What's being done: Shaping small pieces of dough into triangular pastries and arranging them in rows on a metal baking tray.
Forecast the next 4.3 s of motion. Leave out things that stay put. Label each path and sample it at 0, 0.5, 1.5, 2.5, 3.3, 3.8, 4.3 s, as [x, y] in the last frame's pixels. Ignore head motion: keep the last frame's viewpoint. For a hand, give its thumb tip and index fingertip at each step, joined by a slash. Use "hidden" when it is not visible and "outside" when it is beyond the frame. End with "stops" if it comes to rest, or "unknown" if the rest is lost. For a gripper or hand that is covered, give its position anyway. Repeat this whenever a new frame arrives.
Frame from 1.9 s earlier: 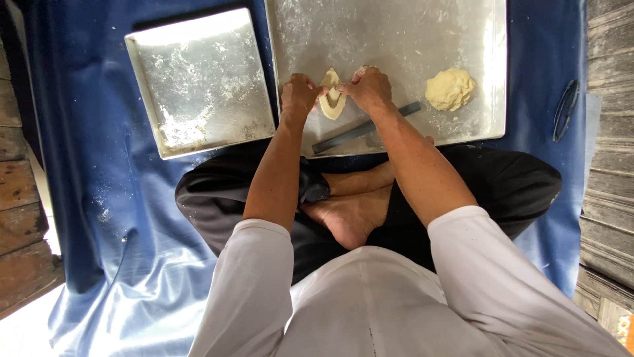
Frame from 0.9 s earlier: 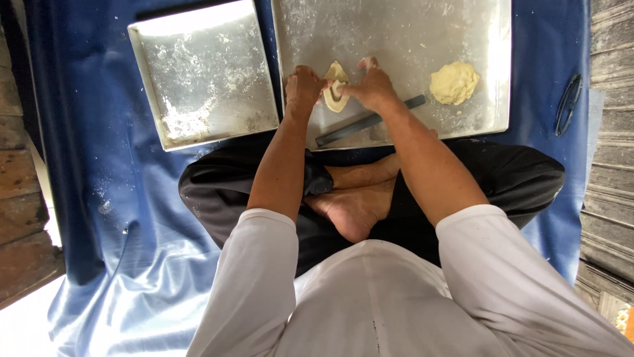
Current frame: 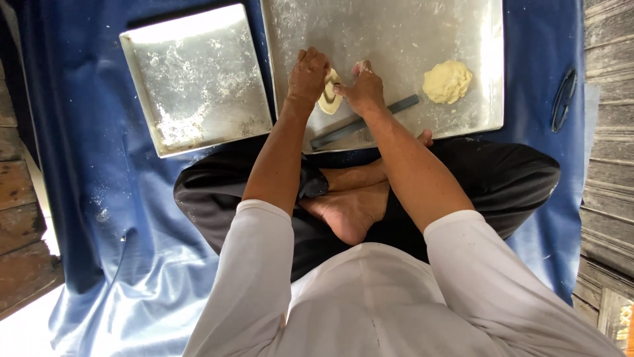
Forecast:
left hand: [323, 66]/[324, 68] [327, 74]/[321, 66] [322, 85]/[322, 79] [319, 95]/[314, 86] [328, 102]/[325, 94] [313, 96]/[321, 84] [326, 103]/[328, 99]
right hand: [336, 91]/[354, 75] [338, 91]/[345, 71] [345, 75]/[341, 78] [340, 87]/[340, 65] [342, 94]/[339, 63] [341, 89]/[338, 69] [345, 84]/[339, 74]

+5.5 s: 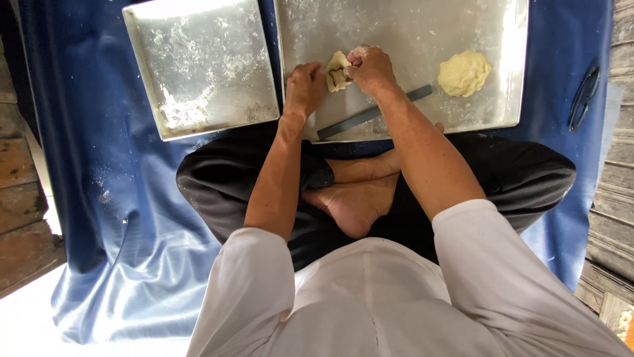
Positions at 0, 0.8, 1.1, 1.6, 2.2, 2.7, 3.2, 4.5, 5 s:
metal cookie cutter: [339, 76] [340, 76] [338, 78] [337, 75] [337, 75] [337, 75] [334, 74] [407, 92] [418, 81]
small piece of dough: [338, 71] [338, 69] [338, 71] [340, 71] [345, 99] [338, 140] [343, 136] [348, 136] [348, 136]
left hand: [318, 74]/[319, 73] [324, 64]/[325, 68] [326, 70]/[328, 70] [331, 60]/[334, 64] [339, 103]/[342, 105] [340, 129]/[342, 122] [339, 124]/[342, 120] [321, 84]/[325, 57] [343, 99]/[334, 81]
right hand: [350, 73]/[349, 63] [337, 81]/[353, 50] [331, 79]/[353, 47] [349, 71]/[348, 63] [358, 100]/[355, 97] [353, 104]/[355, 88] [340, 88]/[329, 48] [403, 87]/[411, 64] [400, 78]/[403, 59]

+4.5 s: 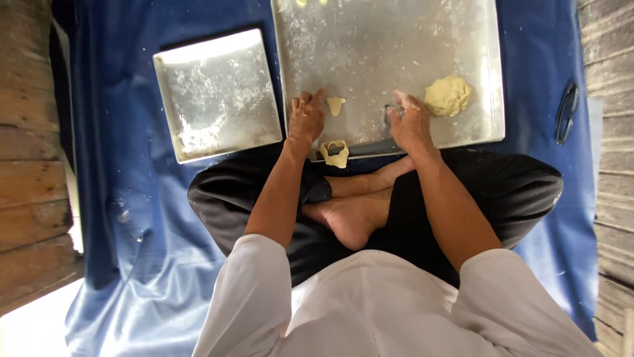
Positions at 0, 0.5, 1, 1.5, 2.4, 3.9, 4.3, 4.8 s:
metal cookie cutter: [391, 114] [394, 107] [395, 100] [388, 102] [392, 114] stops
triangular dough cutout: [336, 105] [336, 105] [336, 105] [336, 105] [336, 105] [342, 105] [338, 110] [349, 100]
left hand: [320, 114]/[322, 92] [339, 126]/[330, 111] [336, 115]/[329, 113] [341, 131]/[323, 119] [326, 132]/[329, 116] [342, 107]/[345, 116] [338, 112]/[339, 115] [344, 102]/[343, 107]
right hand: [389, 111]/[394, 92] [386, 104]/[387, 89] [387, 98]/[387, 84] [381, 99]/[381, 88] [341, 126]/[353, 105] [361, 104]/[360, 102] [378, 101]/[374, 99] [377, 98]/[368, 97]

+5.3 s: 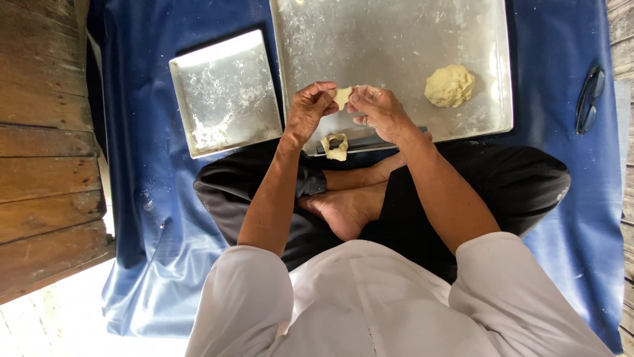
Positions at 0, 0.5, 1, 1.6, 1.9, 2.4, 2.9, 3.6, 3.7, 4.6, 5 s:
triangular dough cutout: [343, 96] [352, 96] [358, 81] outside outside outside outside outside outside outside outside
left hand: [333, 92]/[334, 87] [346, 93]/[345, 91] [347, 92]/[350, 95] [337, 86]/[328, 70] [339, 85]/[328, 67] [339, 81]/[329, 67] [340, 80]/[330, 66] [341, 79]/[331, 65] [340, 78]/[330, 65] [343, 113]/[340, 91] [350, 153]/[350, 137]
right hand: [353, 96]/[351, 96] [355, 94]/[353, 93] [357, 90]/[358, 86] [422, 9]/outside outside outside outside outside outside [369, 109]/[370, 104] [379, 149]/[405, 114]

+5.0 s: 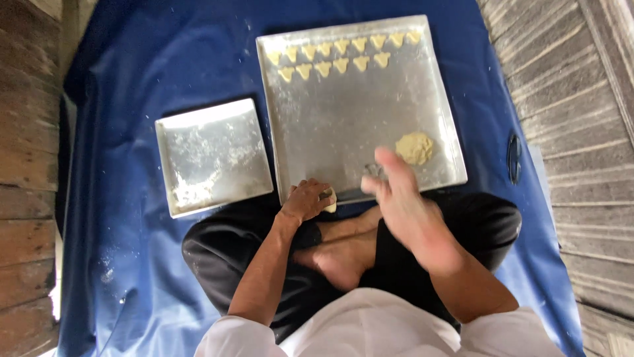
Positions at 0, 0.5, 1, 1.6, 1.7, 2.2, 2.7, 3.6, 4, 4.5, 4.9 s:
small piece of dough: [328, 199] [326, 182] [322, 184] [325, 183] [326, 181] [311, 161] [312, 169] [340, 142] [336, 149] [344, 137] [333, 141]
left hand: [332, 201]/[330, 188] [325, 186]/[326, 180] [328, 197]/[326, 175] [325, 177]/[317, 179] [322, 163]/[322, 167] [297, 143]/[300, 144] [304, 149]/[306, 149] [341, 151]/[334, 134] [336, 147]/[336, 144] [338, 147]/[335, 126] [327, 143]/[329, 136]
right hand: [372, 184]/[387, 156] [383, 233]/[368, 225] [414, 134]/[419, 128] [412, 140]/[428, 129] [414, 139]/[427, 129] [411, 138]/[420, 133] [427, 142]/[430, 142] [344, 144]/[351, 135] [340, 141]/[339, 137] [349, 130]/[350, 124] [330, 142]/[329, 134]

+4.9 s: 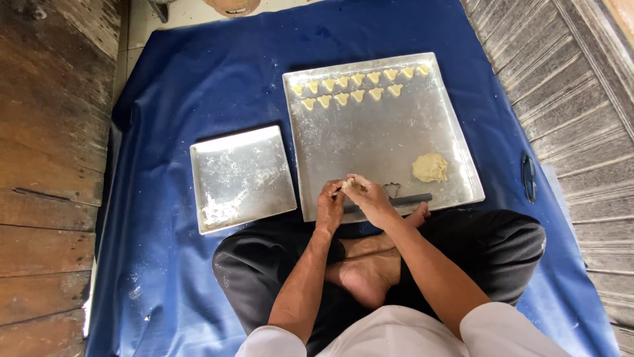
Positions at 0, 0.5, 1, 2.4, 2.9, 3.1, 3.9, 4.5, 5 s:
small piece of dough: [349, 185] [346, 185] [343, 185] [322, 189] [342, 192] [334, 192] [339, 192] [348, 195] [342, 190]
left hand: [344, 187]/[345, 181] [341, 181]/[345, 182] [345, 186]/[339, 178] [311, 188]/[318, 188] [332, 188]/[338, 189] [335, 187]/[337, 189] [339, 191]/[339, 189] [344, 193]/[347, 186] [337, 188]/[337, 186]
right hand: [346, 186]/[345, 179] [347, 179]/[355, 175] [346, 189]/[344, 177] [362, 195]/[363, 186] [342, 197]/[348, 186] [338, 189]/[340, 177] [341, 202]/[347, 184] [353, 194]/[352, 187] [340, 197]/[346, 181]

